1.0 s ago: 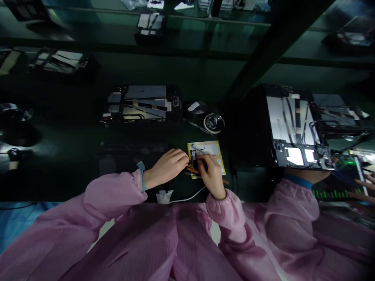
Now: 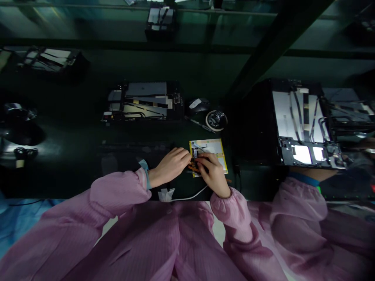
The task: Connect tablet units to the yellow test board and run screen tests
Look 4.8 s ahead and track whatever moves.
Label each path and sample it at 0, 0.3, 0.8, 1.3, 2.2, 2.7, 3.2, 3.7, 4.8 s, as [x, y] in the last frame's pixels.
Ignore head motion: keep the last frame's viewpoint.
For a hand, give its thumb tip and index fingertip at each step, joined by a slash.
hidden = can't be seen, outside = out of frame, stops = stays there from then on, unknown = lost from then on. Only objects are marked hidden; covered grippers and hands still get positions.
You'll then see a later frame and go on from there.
black tablet screen unit: [136, 160] [136, 160] [136, 160] [136, 160] [136, 160] [136, 160] [136, 160] [136, 160] [138, 168]
orange flex cable: [193, 167] [193, 168] [198, 171] [197, 179] [182, 171] [182, 170] [182, 169] [182, 169] [196, 173]
left hand: [190, 161]/[188, 162] [190, 160]/[188, 162] [187, 178]/[187, 173] [187, 193]/[193, 195] [176, 181]/[179, 182] [176, 176]/[178, 177] [177, 174]/[177, 176] [177, 174]/[177, 176] [98, 165]/[98, 157]
right hand: [200, 163]/[193, 161] [196, 165]/[190, 163] [229, 181]/[227, 171] [223, 184]/[221, 178] [188, 180]/[183, 180] [184, 174]/[180, 175] [185, 174]/[179, 175] [185, 175]/[181, 176] [209, 151]/[205, 146]

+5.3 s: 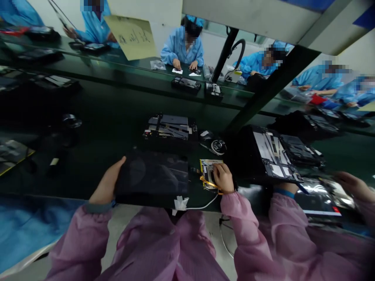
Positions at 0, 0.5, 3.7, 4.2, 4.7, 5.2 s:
left hand: [131, 162]/[132, 160] [127, 155]/[137, 159] unknown
right hand: [215, 168]/[211, 165] [178, 200]/[168, 191] unknown

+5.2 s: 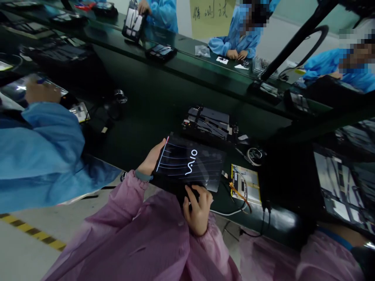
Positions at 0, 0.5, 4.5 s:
left hand: [167, 140]/[178, 144] [165, 140]/[172, 143] [164, 142]/[168, 146]
right hand: [189, 197]/[186, 186] [201, 186]/[202, 174] [223, 175]/[222, 175]

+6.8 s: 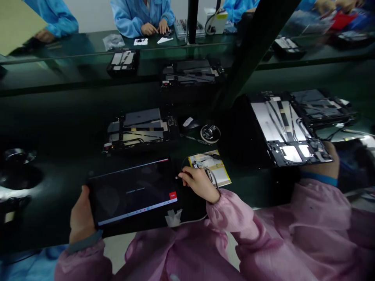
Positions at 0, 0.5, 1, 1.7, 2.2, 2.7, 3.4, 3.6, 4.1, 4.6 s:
right hand: [180, 174]/[184, 182] [178, 173]/[183, 182] [196, 168]/[194, 170] [182, 178]/[178, 173] [188, 175]/[188, 176] [193, 227]/[191, 213] [132, 238]/[119, 228] [127, 242]/[114, 234] [130, 238]/[119, 228] [120, 231]/[109, 220]

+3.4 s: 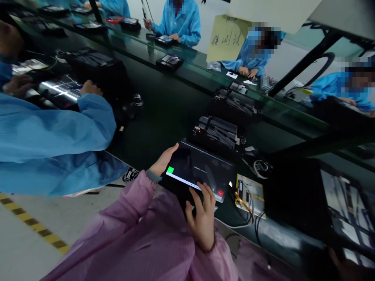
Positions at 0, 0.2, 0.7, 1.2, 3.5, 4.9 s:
black tablet screen unit: [200, 173] [201, 172] [201, 173] [199, 172] [198, 171] [191, 173]
right hand: [190, 202]/[189, 189] [184, 202]/[181, 190] [184, 201]/[182, 189] [181, 191]/[180, 178] [241, 234]/[236, 237] [254, 194]/[251, 187]

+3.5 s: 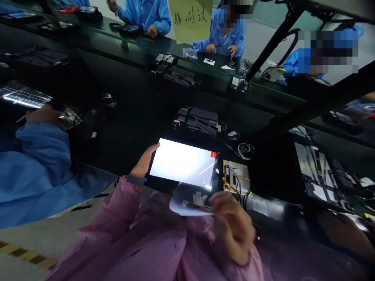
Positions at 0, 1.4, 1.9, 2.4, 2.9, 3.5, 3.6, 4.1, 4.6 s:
black tablet screen unit: [184, 164] [177, 167] [177, 165] [177, 165] [177, 165] [177, 165] [177, 165] [189, 169] [199, 157]
orange flex cable: [229, 186] [229, 186] [229, 186] [229, 186] [228, 184] hidden hidden hidden [232, 195]
left hand: [161, 144]/[166, 148] [158, 144]/[163, 148] [191, 167]/[194, 159] [231, 202]/[236, 204] [226, 174]/[222, 171] [222, 173]/[223, 172] [224, 173]/[224, 165] [157, 161]/[161, 150] [146, 152]/[150, 149]
right hand: [220, 217]/[217, 221] [240, 175]/[236, 169] [247, 209]/[241, 203] [240, 204]/[236, 206] [236, 177]/[233, 178] [226, 176]/[228, 174] [228, 175]/[228, 173] [214, 164]/[213, 159] [241, 172]/[238, 166]

